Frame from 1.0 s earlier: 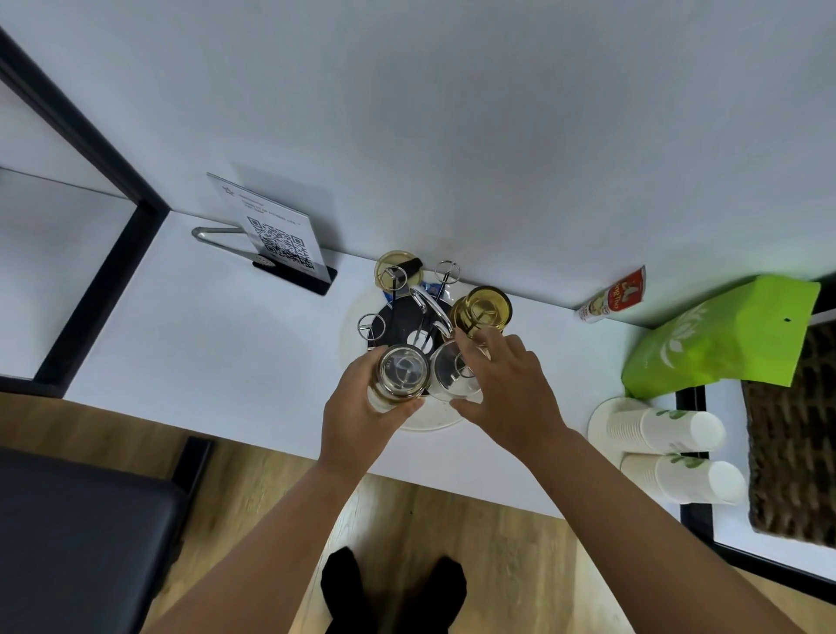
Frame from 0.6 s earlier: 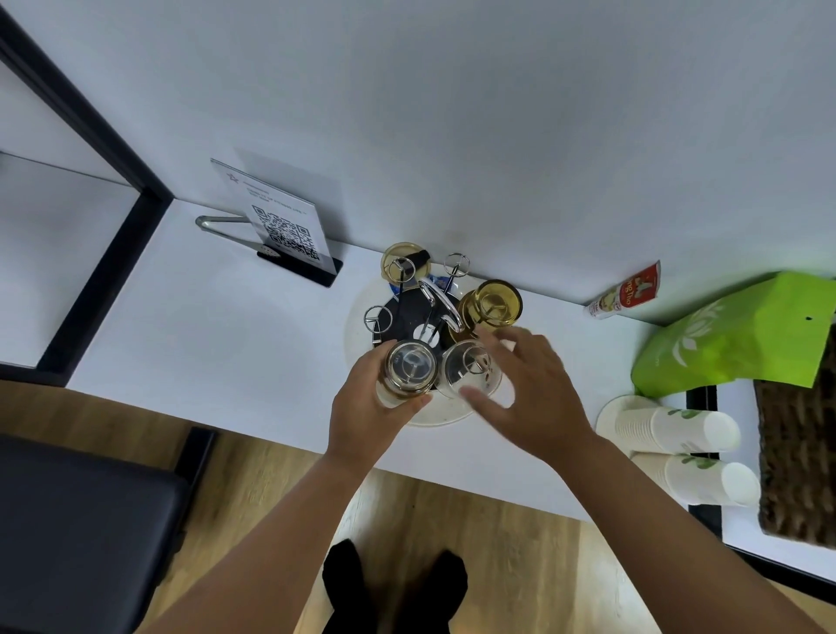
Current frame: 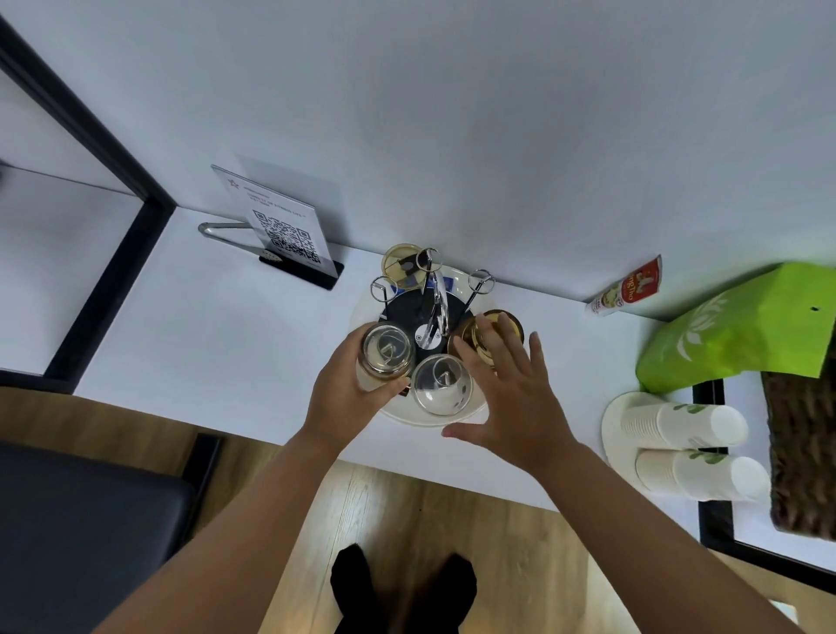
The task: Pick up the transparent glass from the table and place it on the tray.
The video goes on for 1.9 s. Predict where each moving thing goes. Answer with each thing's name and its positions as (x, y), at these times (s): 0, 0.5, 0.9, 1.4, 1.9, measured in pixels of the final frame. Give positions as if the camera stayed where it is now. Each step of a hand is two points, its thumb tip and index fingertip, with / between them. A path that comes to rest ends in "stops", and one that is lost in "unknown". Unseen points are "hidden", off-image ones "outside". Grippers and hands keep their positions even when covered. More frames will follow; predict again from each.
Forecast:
right hand: (440, 426)/(461, 339) (434, 407)/(453, 334) (437, 399)/(459, 322) (441, 404)/(458, 331) (436, 410)/(458, 331)

